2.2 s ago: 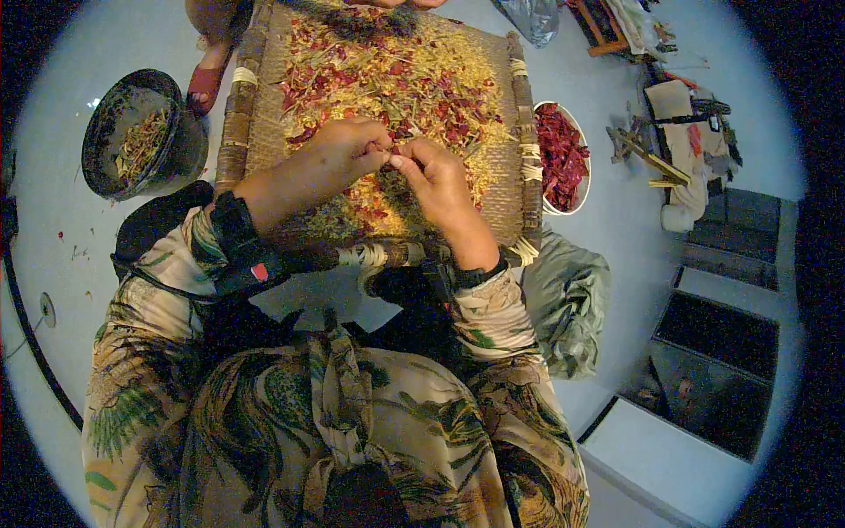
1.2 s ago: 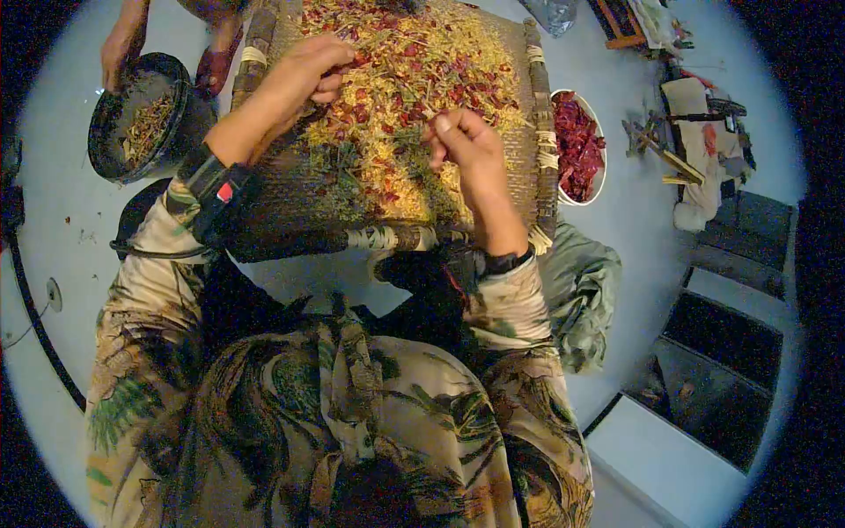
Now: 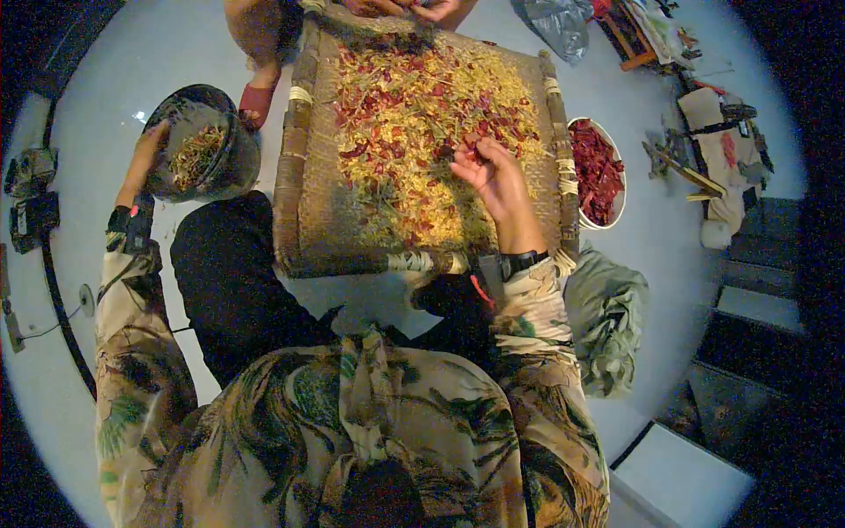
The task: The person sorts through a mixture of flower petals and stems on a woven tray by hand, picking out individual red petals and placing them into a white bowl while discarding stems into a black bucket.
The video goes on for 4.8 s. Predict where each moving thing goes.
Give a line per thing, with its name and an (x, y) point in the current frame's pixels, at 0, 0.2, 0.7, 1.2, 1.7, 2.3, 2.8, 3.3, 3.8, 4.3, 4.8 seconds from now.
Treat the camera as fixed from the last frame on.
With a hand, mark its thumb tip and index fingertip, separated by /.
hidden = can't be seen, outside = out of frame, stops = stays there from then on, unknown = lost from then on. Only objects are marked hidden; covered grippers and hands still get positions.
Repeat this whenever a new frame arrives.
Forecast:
handful of dried red pieces: (473, 153) (505, 150) (634, 190) hidden hidden hidden hidden hidden hidden hidden hidden
small dried red piece: hidden hidden hidden hidden hidden hidden hidden hidden (488, 154) (487, 181) (467, 197)
left hand: (163, 124)/(170, 122) (256, 107)/(263, 101) (383, 204)/(381, 186) (378, 187)/(375, 178) (373, 182)/(368, 173) (377, 250)/(368, 245) (371, 254)/(362, 252) (385, 219)/(383, 215) (408, 202)/(403, 202) (409, 208)/(406, 209) (399, 168)/(402, 164)
right hand: (485, 144)/(474, 140) (520, 143)/(512, 137) (642, 184)/(637, 175) (629, 184)/(617, 179) (461, 228)/(473, 217) (423, 268)/(439, 272) (423, 267)/(435, 262) (468, 207)/(476, 201) (486, 155)/(493, 149) (492, 184)/(488, 181) (454, 202)/(455, 195)

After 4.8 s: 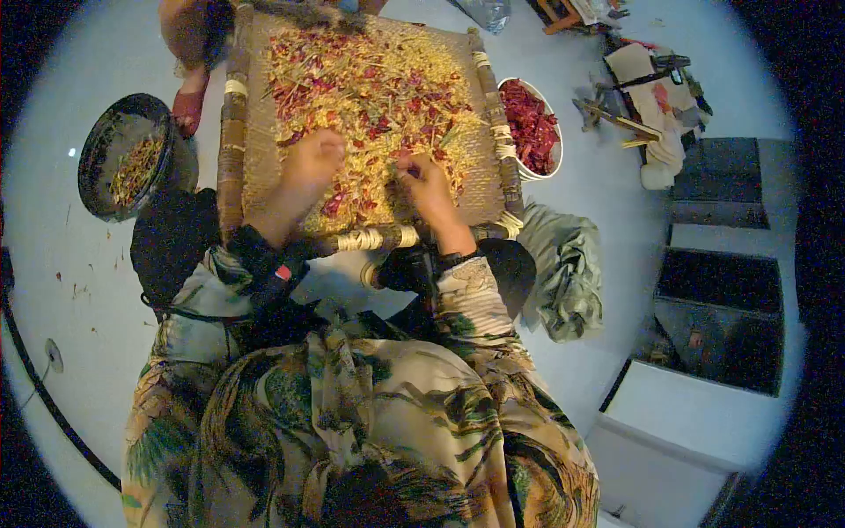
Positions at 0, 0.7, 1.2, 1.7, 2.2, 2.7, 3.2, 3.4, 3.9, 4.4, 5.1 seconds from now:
left hand: (341, 149)/(343, 146) (320, 124)/(321, 121) (331, 136)/(332, 133) (345, 143)/(347, 139) (354, 154)/(356, 152) (353, 156)/(356, 153) (354, 160)/(357, 158) (356, 161)/(358, 159) (359, 163)/(363, 160) stops
right hand: (399, 176)/(398, 169) (357, 175)/(357, 184) (533, 122)/(515, 127) (449, 106)/(453, 98) (449, 109)/(453, 101) (434, 100)/(433, 102) (455, 111)/(447, 116) (531, 110)/(521, 109) (453, 132)/(462, 132) (469, 131)/(471, 132) (446, 152)/(459, 153)

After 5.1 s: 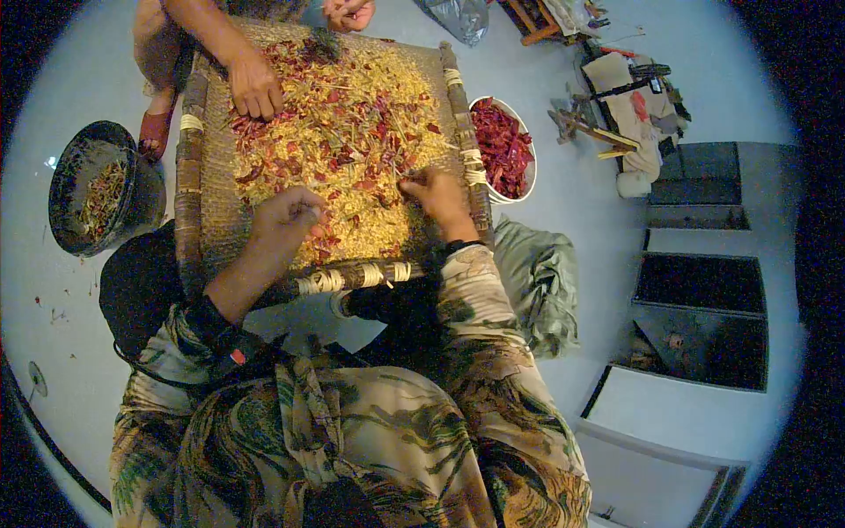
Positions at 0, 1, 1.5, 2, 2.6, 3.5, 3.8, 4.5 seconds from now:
left hand: (319, 214)/(321, 211) (341, 220)/(334, 203) (309, 193)/(307, 197) (305, 187)/(309, 188) (305, 188)/(309, 193) (310, 199)/(313, 196) stops
right hand: (411, 184)/(425, 184) (372, 201)/(367, 200) (360, 211)/(357, 213) (450, 176)/(448, 168) (432, 171)/(434, 177) (395, 139)/(401, 117) (377, 142)/(382, 130) (385, 171)/(378, 170)

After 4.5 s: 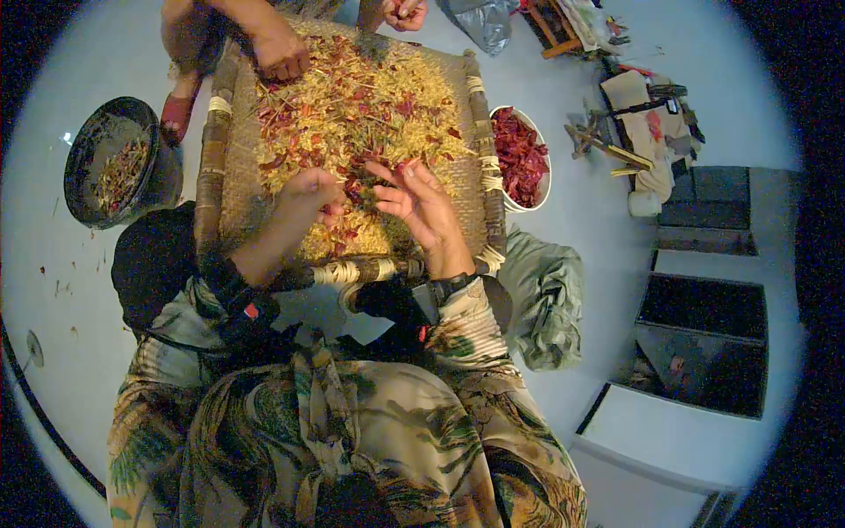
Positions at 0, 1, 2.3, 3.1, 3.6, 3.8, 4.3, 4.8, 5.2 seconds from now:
bunch of dry stems: hidden hidden hidden hidden (413, 170) (394, 178) (370, 186) (355, 195) (305, 197)
left hand: (336, 188)/(336, 190) (339, 191)/(338, 188) (340, 193)/(339, 191) (345, 199)/(343, 196) (343, 194)/(344, 192) (340, 194)/(339, 195) (335, 185)/(334, 187) (339, 185)/(356, 192) (280, 147)/(320, 159)
right hand: (409, 168)/(403, 167) (385, 196)/(380, 183) (431, 179)/(443, 175) (408, 172)/(425, 161) (418, 155)/(418, 162) (403, 171)/(403, 167) (385, 184)/(386, 181) (344, 207)/(363, 185) (387, 202)/(387, 186)

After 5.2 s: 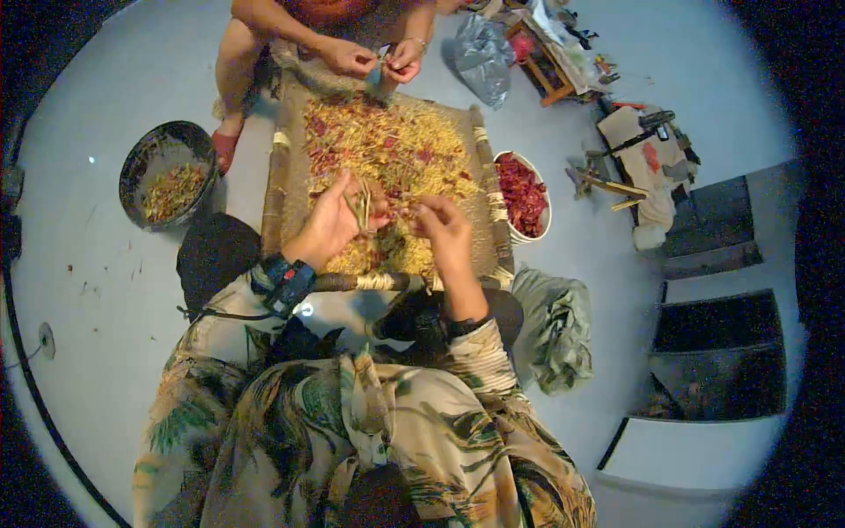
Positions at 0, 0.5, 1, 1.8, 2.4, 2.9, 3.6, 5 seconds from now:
bunch of dry stems: (362, 207) (349, 192) (337, 192) hidden hidden hidden hidden hidden
small bunch of green stems: hidden hidden hidden hidden (350, 230) (350, 209) (338, 212) (354, 204)
dark red pod with stem: hidden hidden hidden hidden hidden hidden (384, 220) (397, 199)
left hand: (345, 170)/(373, 180) (333, 160)/(359, 167) (331, 166)/(346, 163) (164, 155)/(168, 154) (332, 168)/(343, 170) (339, 182)/(364, 197) (345, 188)/(345, 196) (354, 191)/(354, 197)
right hand: (420, 214)/(420, 203) (405, 219)/(400, 216) (382, 226)/(377, 223) (352, 255)/(362, 243) (352, 238)/(361, 239) (362, 213)/(365, 217) (409, 238)/(410, 228) (401, 183)/(400, 186)

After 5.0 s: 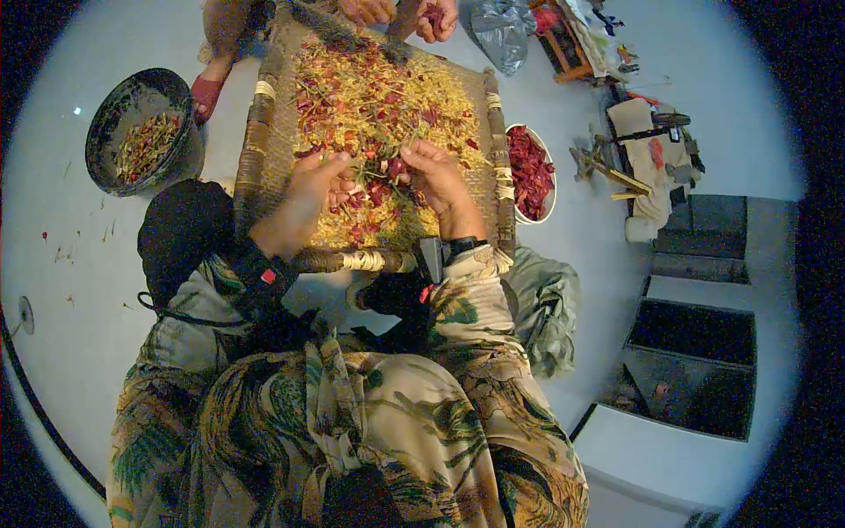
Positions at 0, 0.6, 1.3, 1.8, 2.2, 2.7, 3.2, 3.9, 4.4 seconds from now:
small bunch of green stems: (346, 172) (346, 168) (347, 164) (139, 84) hidden hidden hidden hidden hidden
dark red pod with stem: (397, 168) (381, 181) (380, 190) (398, 184) (387, 178) (378, 169) (358, 178) (367, 176) hidden
left hand: (347, 156)/(346, 163) (365, 164)/(364, 168) (363, 170)/(363, 169) (157, 79)/(159, 72) (183, 95)/(187, 95) (373, 184)/(367, 166) (357, 186)/(354, 168) (351, 177)/(350, 160) (327, 154)/(327, 146)
right hand: (405, 149)/(403, 154) (381, 162)/(382, 168) (382, 170)/(366, 163) (400, 166)/(388, 157) (391, 161)/(382, 154) (379, 158)/(377, 158) (368, 173)/(373, 182) (383, 171)/(375, 170) (407, 136)/(399, 133)

